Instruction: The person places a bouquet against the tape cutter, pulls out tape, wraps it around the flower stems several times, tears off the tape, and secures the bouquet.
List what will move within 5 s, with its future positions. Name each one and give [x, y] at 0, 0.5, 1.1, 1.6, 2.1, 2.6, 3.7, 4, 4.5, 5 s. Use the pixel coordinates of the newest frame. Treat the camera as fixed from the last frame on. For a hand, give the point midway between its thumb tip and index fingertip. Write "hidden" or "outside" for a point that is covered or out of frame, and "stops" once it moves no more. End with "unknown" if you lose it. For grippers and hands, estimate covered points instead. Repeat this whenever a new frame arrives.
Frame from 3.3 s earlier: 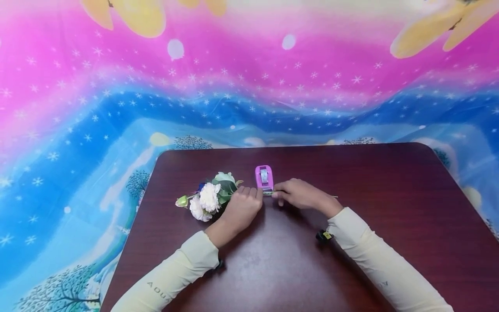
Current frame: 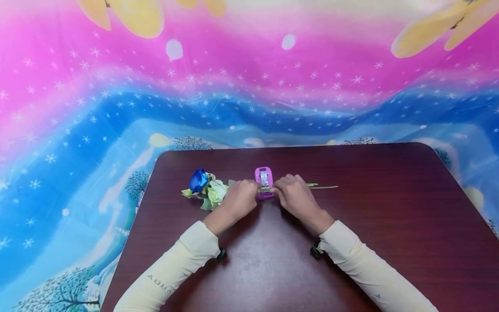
bouquet of pink, white and blue flowers: [228, 193] [228, 197] [230, 204] [230, 205] [230, 205] [231, 206] [244, 181] [249, 177] [264, 164] [260, 172]
left hand: [257, 195] [260, 192] [261, 202] [262, 202] [262, 201] [261, 205] [274, 191] [277, 192] [276, 188] [264, 184]
right hand: [275, 190] [277, 192] [278, 199] [272, 202] [271, 200] [273, 203] [278, 200] [281, 205] [282, 197] [266, 207]

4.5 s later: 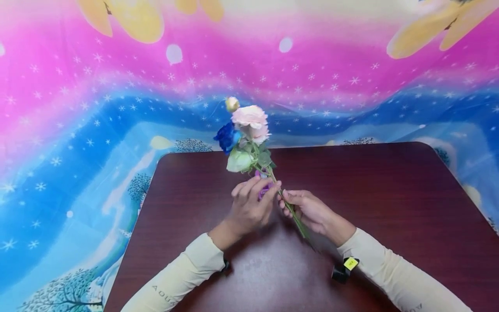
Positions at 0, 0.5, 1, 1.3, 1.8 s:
bouquet of pink, white and blue flowers: [264, 165] [260, 173] [241, 182] [235, 186] [236, 187]
left hand: [276, 188] [264, 185] [245, 193] [239, 194] [238, 196]
right hand: [282, 198] [266, 207] [243, 214] [237, 212] [239, 215]

